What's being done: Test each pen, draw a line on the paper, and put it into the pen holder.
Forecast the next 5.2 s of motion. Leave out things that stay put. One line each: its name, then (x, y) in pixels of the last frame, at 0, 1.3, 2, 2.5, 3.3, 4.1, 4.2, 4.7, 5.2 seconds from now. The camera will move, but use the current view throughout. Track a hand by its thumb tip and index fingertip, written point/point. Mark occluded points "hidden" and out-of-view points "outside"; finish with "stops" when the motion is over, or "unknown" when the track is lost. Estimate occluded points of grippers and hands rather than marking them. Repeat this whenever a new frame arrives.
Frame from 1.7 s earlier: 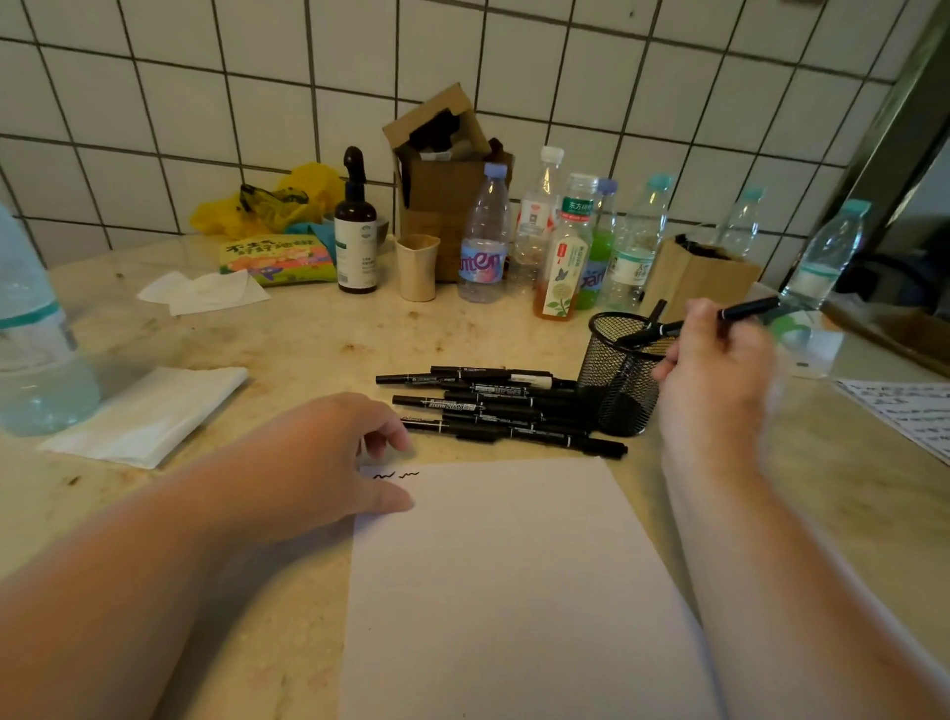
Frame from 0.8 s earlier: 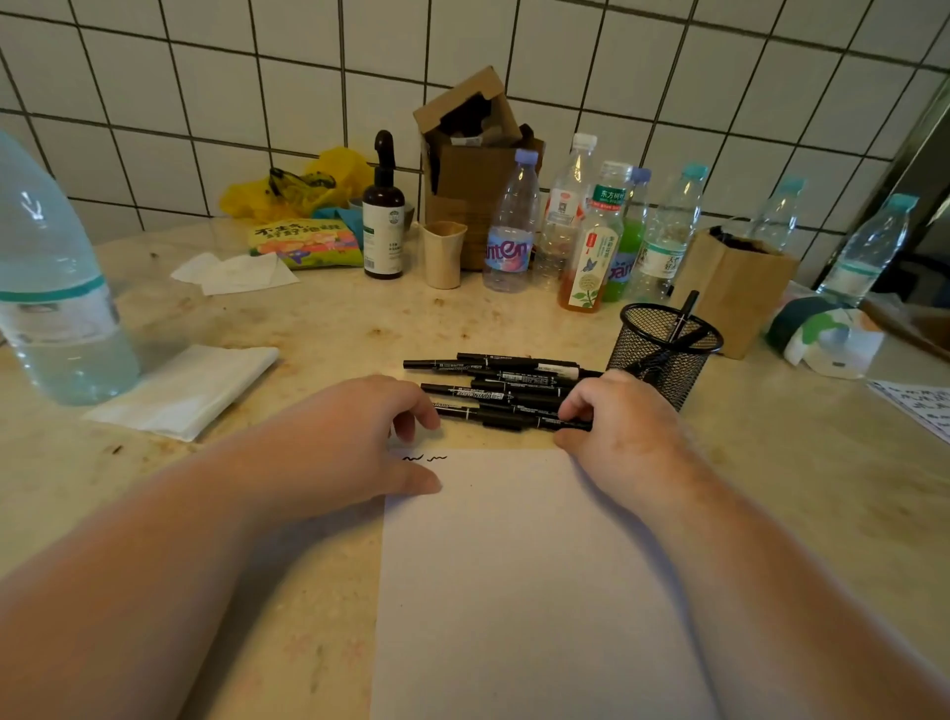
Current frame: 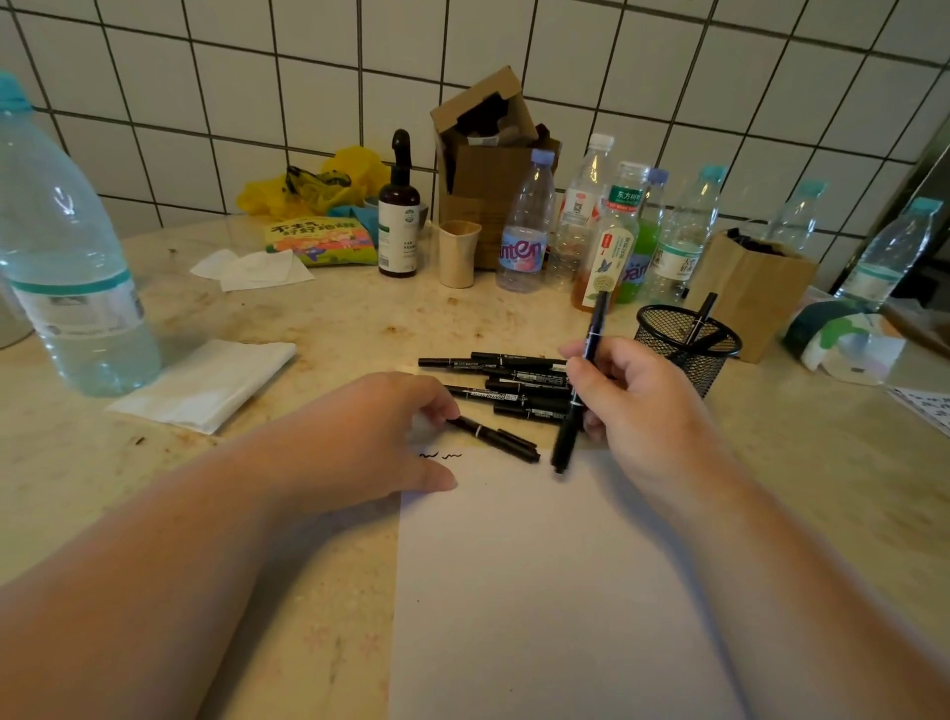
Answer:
black marker pen: (580, 382) (559, 397) (563, 409) (549, 423) (575, 408) (568, 388) (546, 391) (542, 394) (584, 352)
left hand: (466, 470)/(469, 411) (439, 361)/(437, 397) (443, 398)/(431, 409) (442, 413)/(424, 430) (449, 414)/(433, 430) (458, 400)/(467, 395) (462, 404)/(469, 399) (472, 404)/(470, 426) (483, 420)/(473, 423)
right hand: (569, 357)/(558, 352) (565, 377)/(549, 394) (522, 393)/(504, 414) (514, 413)/(507, 434) (542, 398)/(537, 417) (553, 378)/(544, 378) (549, 380)/(543, 381) (533, 391)/(519, 389) (593, 336)/(569, 342)

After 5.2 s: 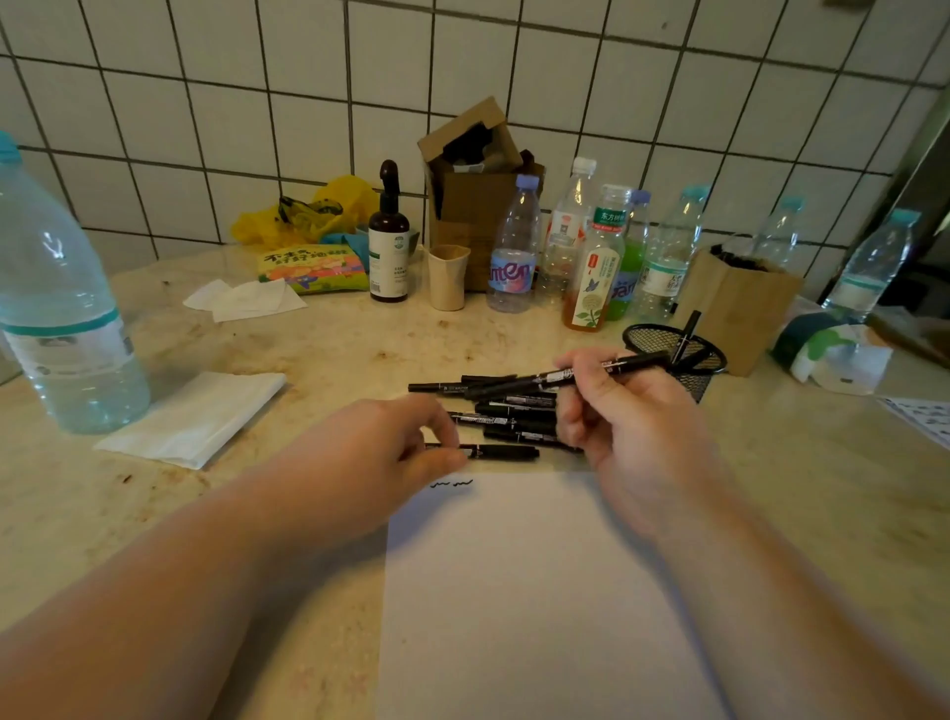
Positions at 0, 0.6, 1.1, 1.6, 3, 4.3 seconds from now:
black marker pen: (568, 376) (730, 343) (674, 371) (674, 371) hidden hidden
black marker pen: (475, 451) (475, 451) (475, 451) (470, 450) (564, 431) (561, 437)
left hand: (471, 446)/(461, 449) (433, 435)/(444, 461) (429, 434)/(442, 458) (437, 449)/(438, 461) (437, 393)/(427, 429) (437, 422)/(426, 453)
right hand: (576, 359)/(553, 366) (735, 316)/(720, 317) (540, 404)/(536, 395) (493, 453)/(487, 434) (534, 400)/(518, 440) (530, 427)/(524, 452)

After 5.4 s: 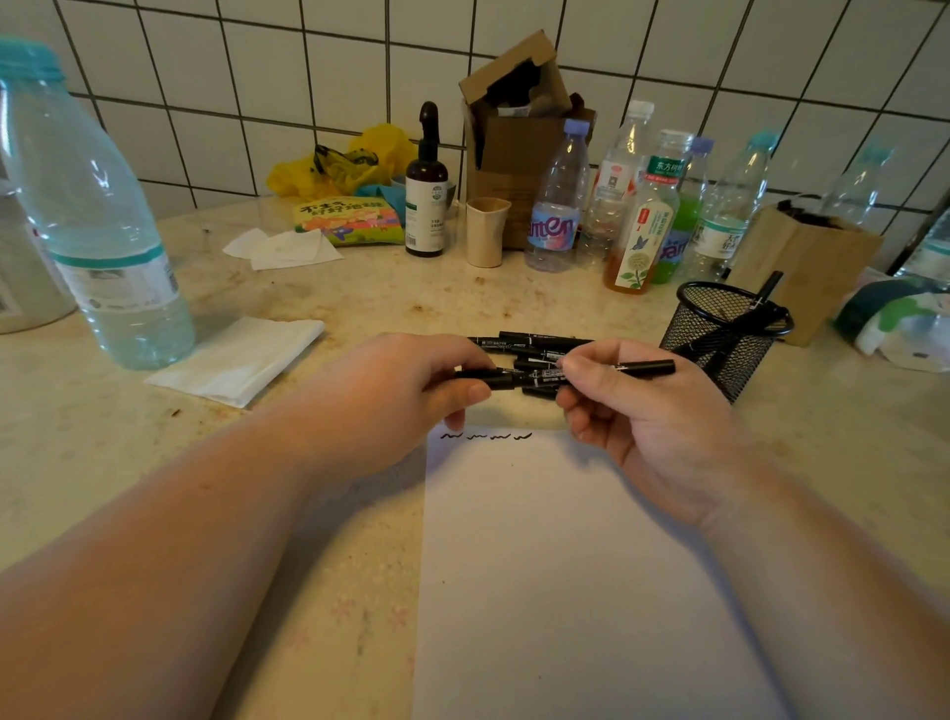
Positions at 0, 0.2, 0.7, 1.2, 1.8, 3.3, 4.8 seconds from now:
black marker pen: (561, 374) (558, 372) (573, 374) (577, 349) (771, 277) hidden hidden
black marker pen: (551, 391) (551, 391) (551, 391) (551, 391) (551, 391) (604, 328) (653, 393)
left hand: (493, 381)/(507, 382) (488, 376)/(482, 405) (490, 386)/(489, 421) (501, 367)/(504, 394) (504, 378)/(500, 387) (508, 468)/(489, 439) (484, 357)/(445, 384)
right hand: (570, 368)/(557, 369) (579, 358)/(552, 364) (579, 359)/(554, 369) (604, 338)/(569, 338) (777, 264)/(764, 247) (618, 350)/(608, 346) (618, 381)/(598, 392)

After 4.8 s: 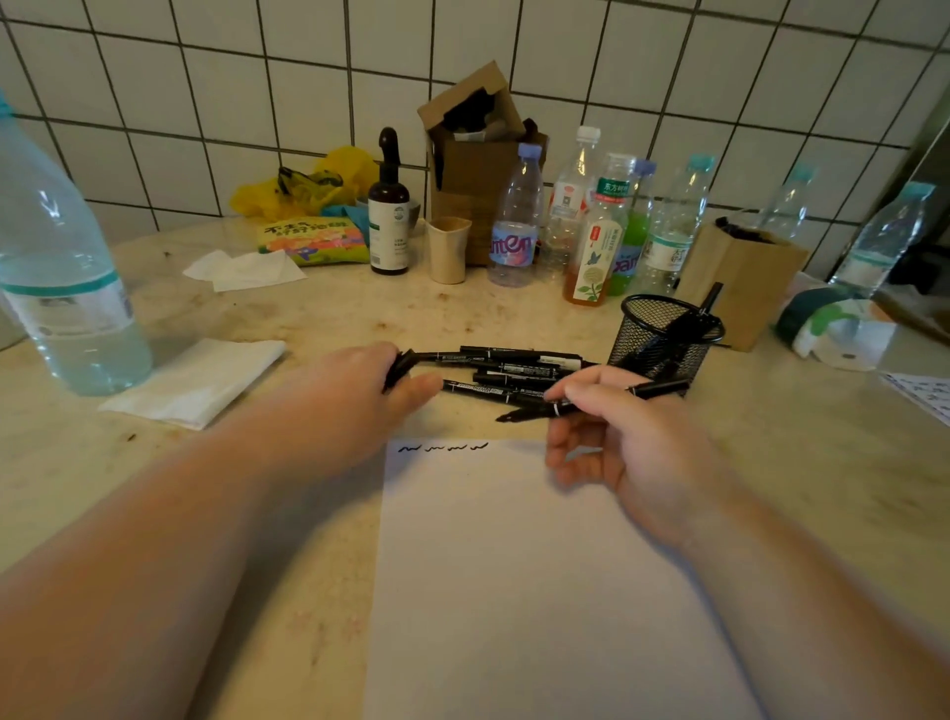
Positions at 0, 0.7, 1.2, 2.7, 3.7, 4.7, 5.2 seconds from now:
black marker pen: (594, 401) (599, 405) (607, 388) (584, 412) (591, 389) (536, 417) (652, 330)
white sheet of paper: (546, 576) (546, 568) (556, 559) (546, 560) stops
left hand: (439, 372)/(402, 400) (448, 458)/(405, 421) (448, 435)/(421, 412) (449, 447)/(416, 431) (461, 399)/(470, 411) (464, 411)/(450, 444) (483, 416)/(481, 414)
right hand: (565, 391)/(544, 402) (572, 391)/(551, 403) (583, 369)/(560, 384) (555, 404)/(543, 416) (586, 378)/(562, 383) (564, 400)/(529, 411) (676, 330)/(644, 320)

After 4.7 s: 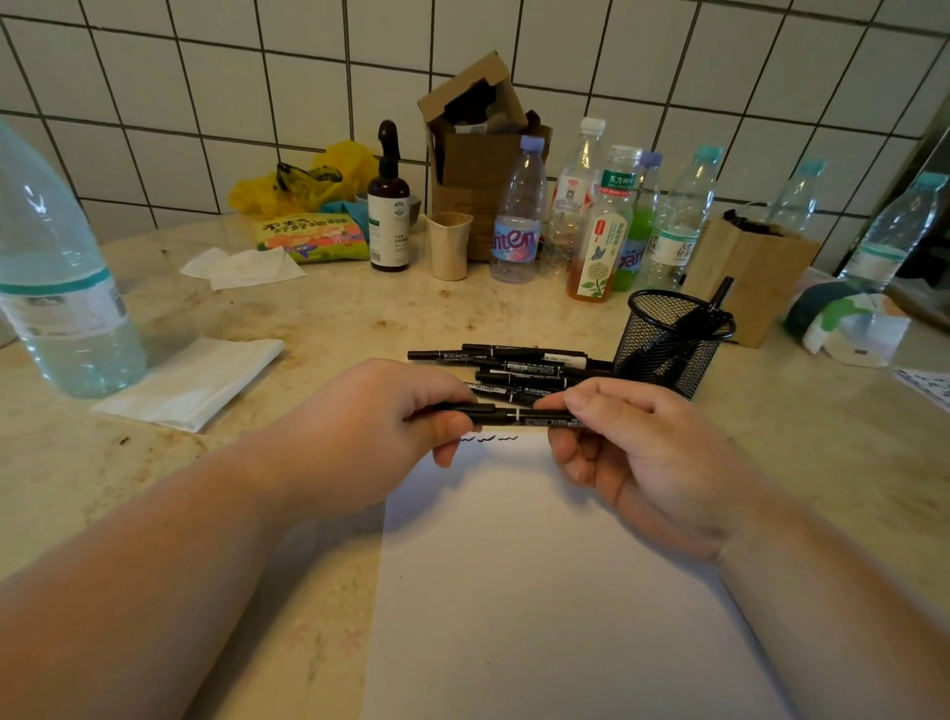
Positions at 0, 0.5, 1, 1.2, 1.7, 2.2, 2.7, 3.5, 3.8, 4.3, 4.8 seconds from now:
black marker pen: (542, 417) (662, 327) (741, 300) (653, 300) stops
black marker pen: (508, 395) (508, 395) (508, 395) (508, 395) (508, 395) (508, 395) (489, 396) (617, 381) (624, 383) (659, 389) (609, 405)
left hand: (467, 412)/(452, 446) (486, 416)/(484, 414) (486, 423)/(474, 435) (483, 423)/(472, 437) (474, 424)/(470, 438) (475, 425)/(473, 440) (484, 451)/(474, 457) (517, 406)/(505, 393) (524, 402)/(520, 428) (474, 365)/(470, 406) (475, 383)/(460, 409)
right hand: (571, 400)/(534, 411) (687, 326)/(654, 315) (757, 299)/(762, 266) (740, 306)/(761, 267) (576, 414)/(554, 371) (581, 412)/(558, 386) (526, 407)/(535, 406) (562, 381)/(567, 392) (575, 352)/(555, 387) (632, 372)/(613, 390) (577, 394)/(562, 408)

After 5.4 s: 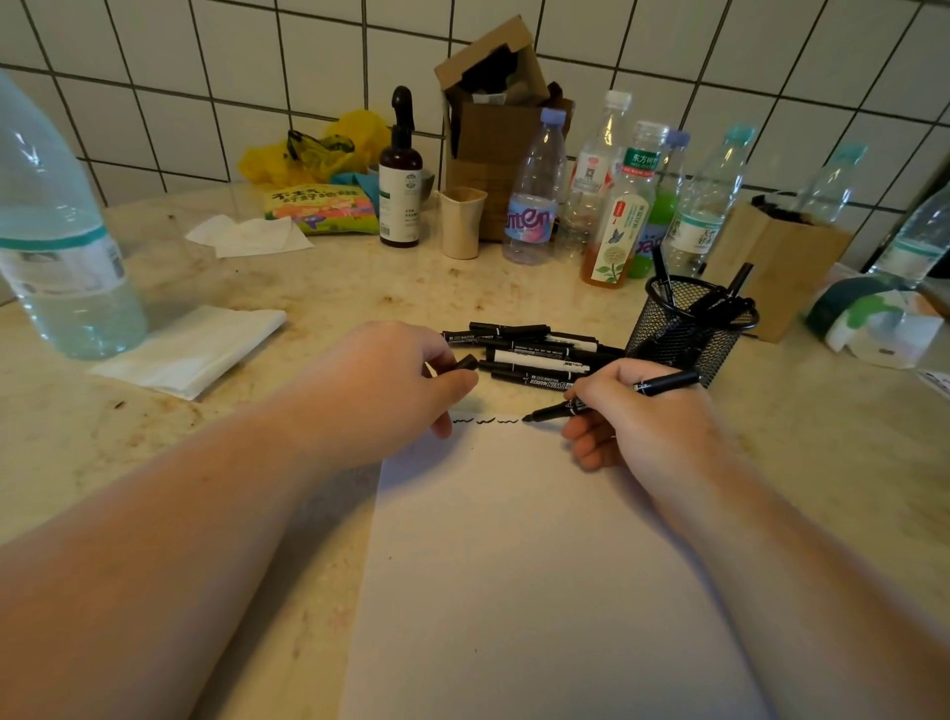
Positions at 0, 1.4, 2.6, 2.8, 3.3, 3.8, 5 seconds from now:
black marker pen: (613, 398) (591, 376) (784, 303) (743, 304) (723, 319) stops
black marker pen: (546, 382) (546, 382) (546, 382) (546, 382) (559, 380) (572, 367) (649, 384)
left hand: (479, 362)/(463, 385) (502, 393)/(510, 387) (501, 386)/(500, 368) (495, 383)/(496, 367) (498, 422)/(477, 429) (500, 429)/(481, 433) (490, 366)/(467, 405)
right hand: (579, 386)/(568, 403) (590, 364)/(574, 368) (775, 286)/(759, 279) (745, 296)/(769, 269) (594, 391)/(575, 374) (590, 374)/(587, 367) (609, 363)/(591, 385)

